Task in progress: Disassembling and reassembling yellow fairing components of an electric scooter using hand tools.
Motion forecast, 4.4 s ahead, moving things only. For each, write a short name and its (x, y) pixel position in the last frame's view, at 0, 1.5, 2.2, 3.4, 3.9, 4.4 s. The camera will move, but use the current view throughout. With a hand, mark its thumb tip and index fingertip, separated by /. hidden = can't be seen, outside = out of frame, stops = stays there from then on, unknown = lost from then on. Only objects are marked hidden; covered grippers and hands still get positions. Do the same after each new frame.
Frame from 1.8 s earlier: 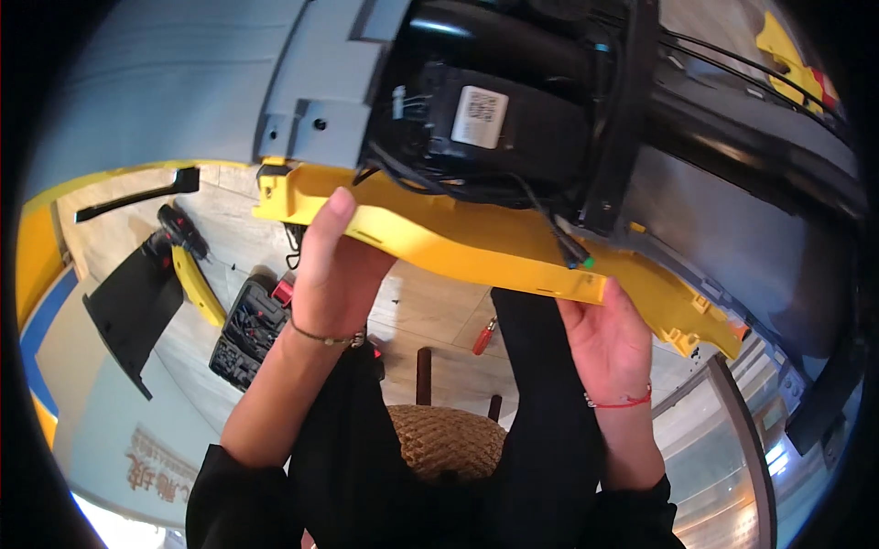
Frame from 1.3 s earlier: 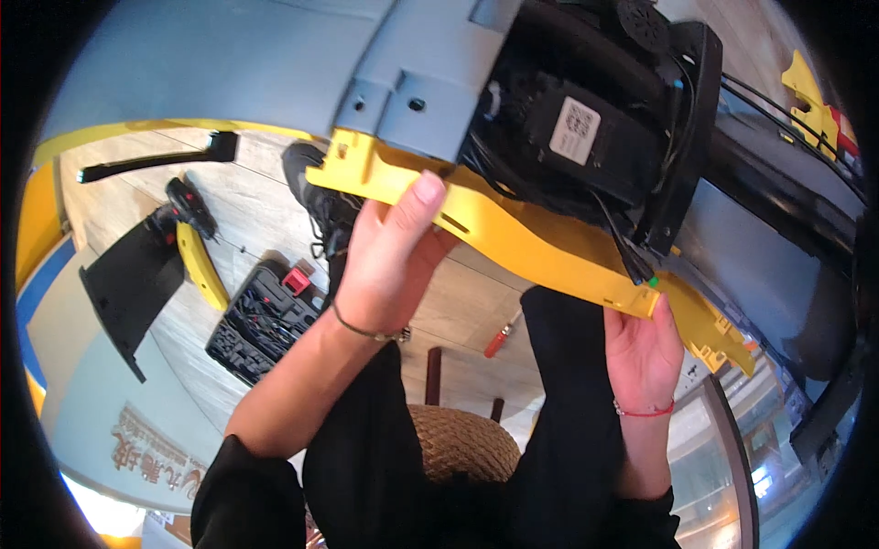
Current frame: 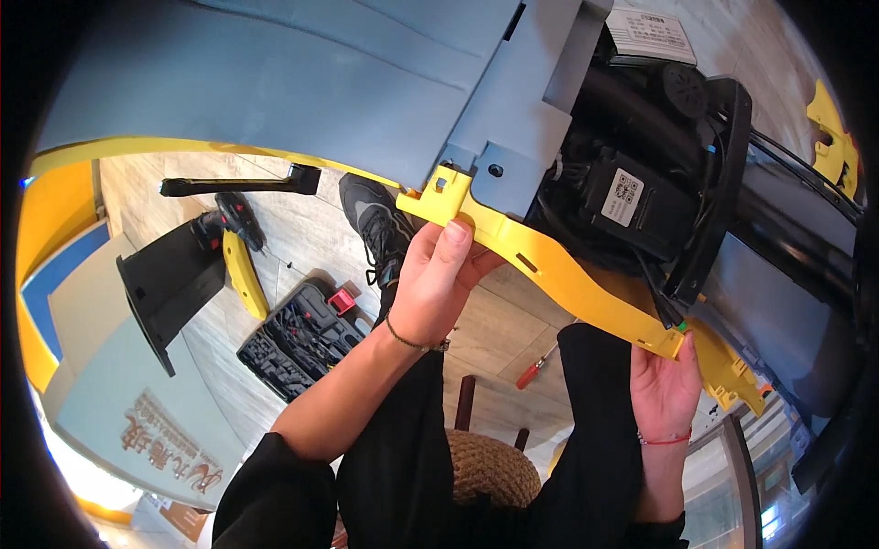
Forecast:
long yellow side fairing panel: (584, 294) (626, 311) (624, 308) (615, 313) (624, 309) (627, 311)
left hand: (449, 225)/(490, 205) (408, 219)/(466, 203) (475, 255)/(513, 234) (618, 340)/(627, 315) (605, 284)/(606, 283) (576, 263)/(586, 263)
right hand: (693, 338)/(679, 310) (692, 349)/(705, 329) (684, 337)/(693, 322) (630, 336)/(619, 327) (639, 332)/(624, 324) (668, 369)/(704, 347)

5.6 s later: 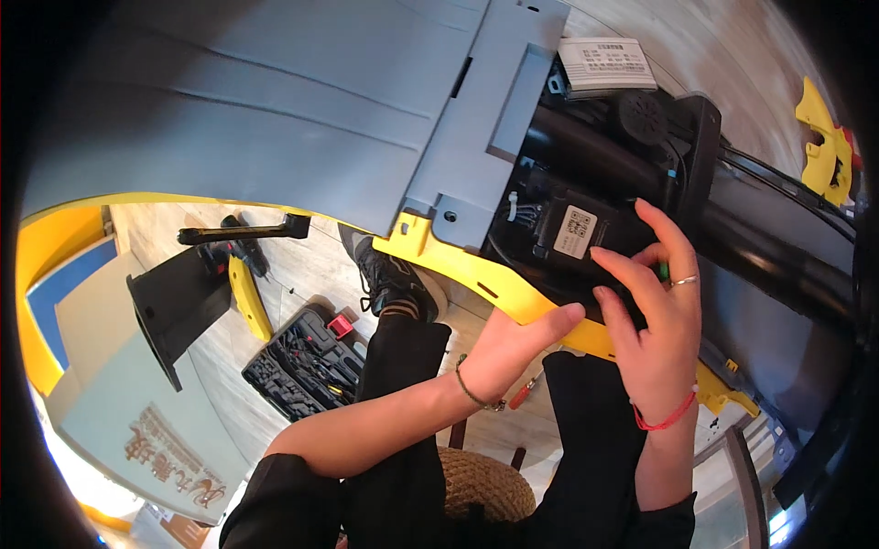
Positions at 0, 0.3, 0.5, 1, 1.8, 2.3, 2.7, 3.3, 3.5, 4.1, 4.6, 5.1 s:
long yellow side fairing panel: (584, 335) (569, 326) (558, 319) (537, 297) (558, 312) (556, 311) (492, 262) (495, 258) (510, 266) (516, 269) (515, 286) (498, 303)
black cable with connector: hidden hidden hidden (565, 290) (571, 238) hidden hidden hidden hidden hidden hidden hidden
left hand: (568, 315)/(570, 302) (508, 308)/(516, 276) (449, 292)/(470, 268) (459, 264)/(482, 287) (443, 232)/(441, 209) (425, 257)/(438, 209) (430, 250)/(440, 192) (433, 245)/(445, 195) (419, 252)/(448, 209) (394, 249)/(437, 210) (413, 255)/(432, 219) (415, 292)/(425, 230)
right hand: (612, 293)/(609, 264) (607, 295)/(612, 282) (590, 310)/(601, 289) (552, 312)/(578, 296) (599, 256)/(605, 261) (520, 313)/(555, 243) (458, 250)/(497, 141) (460, 250)/(492, 143) (460, 252)/(504, 142) (463, 244)/(514, 147) (484, 283)/(503, 238) (478, 306)/(481, 282)

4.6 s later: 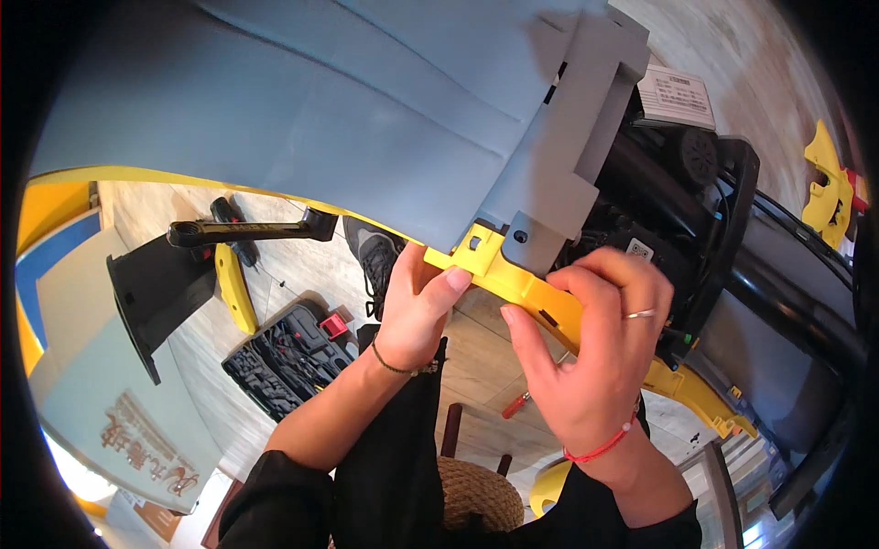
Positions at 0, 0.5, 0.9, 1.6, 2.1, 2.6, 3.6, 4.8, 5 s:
long yellow side fairing panel: (563, 313) (541, 328) (523, 317) (537, 336) (536, 337) (542, 336) (597, 362) stops
left hand: (454, 269)/(465, 227) (449, 309)/(456, 239) (409, 259)/(467, 231) (455, 261)/(462, 219) (477, 283)/(467, 228) (520, 288)/(475, 208) (509, 284)/(487, 237) (500, 307)/(500, 304) (504, 300)/(506, 294)
right hand: (532, 307)/(570, 267) (523, 331)/(537, 309) (520, 330)/(532, 312) (532, 338)/(533, 315) (537, 339)/(538, 309) (547, 354)/(546, 306) (456, 360)/(500, 264) (465, 354)/(481, 271) (460, 362)/(484, 271)

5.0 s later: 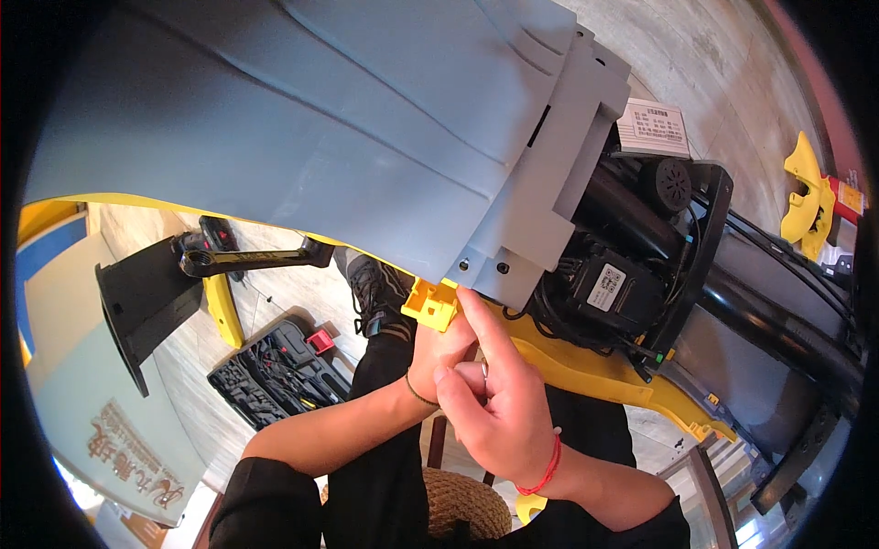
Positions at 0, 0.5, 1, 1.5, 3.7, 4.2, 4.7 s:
long yellow side fairing panel: (577, 371) (579, 374) (511, 379) (489, 369) (499, 311) (505, 330) (629, 413)
left hand: (487, 319)/(489, 313) (483, 305)/(487, 296) (508, 295)/(475, 251) (508, 303)/(460, 231) (477, 283)/(474, 205) (463, 294)/(473, 232) (421, 362)/(428, 333)
right hand: (448, 377)/(470, 293) (461, 398)/(474, 325) (538, 339)/(555, 336) (528, 344)/(552, 327) (492, 294)/(564, 197) (503, 306)/(557, 206) (514, 293)/(564, 206)

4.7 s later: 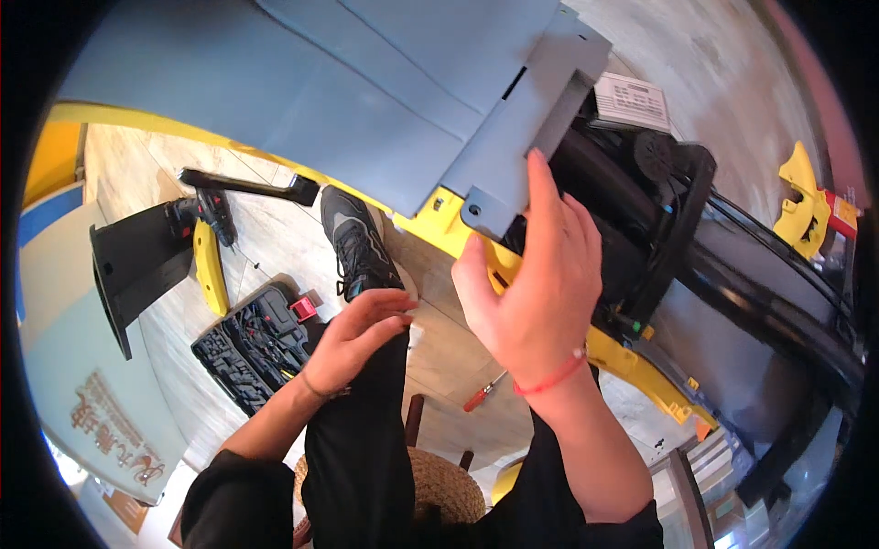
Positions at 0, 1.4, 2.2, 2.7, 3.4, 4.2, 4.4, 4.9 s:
long yellow side fairing panel: (597, 349) outside (623, 371) (596, 340) (579, 334) (587, 349) (591, 348) (581, 323)
right hand: (488, 246)/(538, 159) outside (668, 378)/(690, 348) (669, 364)/(676, 353) (676, 388)/(689, 359) (656, 416)/(669, 392) (658, 403)/(674, 381) (656, 380)/(674, 359)

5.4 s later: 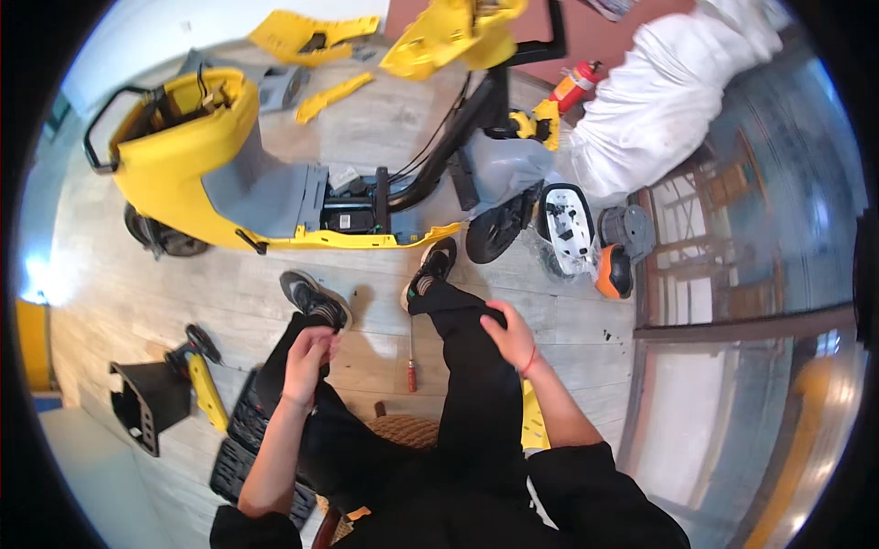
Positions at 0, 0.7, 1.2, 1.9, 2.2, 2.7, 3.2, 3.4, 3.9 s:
wooden chair with woven seat: (405, 432) (381, 418) (378, 437) (395, 458) (378, 481) (373, 413) (326, 451) (315, 463) (315, 463)
left hand: (323, 337)/(329, 331) (311, 501)/(302, 497) (322, 519)/(305, 509) (336, 546)/(315, 541) (320, 533)/(299, 527) (307, 514)/(296, 503) (303, 504)/(314, 504) (323, 501)/(328, 500) (291, 470)/(292, 466)
right hand: (481, 320)/(493, 297) (514, 449)/(518, 439) (501, 514)/(489, 516) (503, 456)/(496, 457) (499, 460)/(492, 462) (490, 409)/(485, 409) (537, 412)/(532, 414) (559, 414)/(554, 416) (544, 411)/(538, 413)

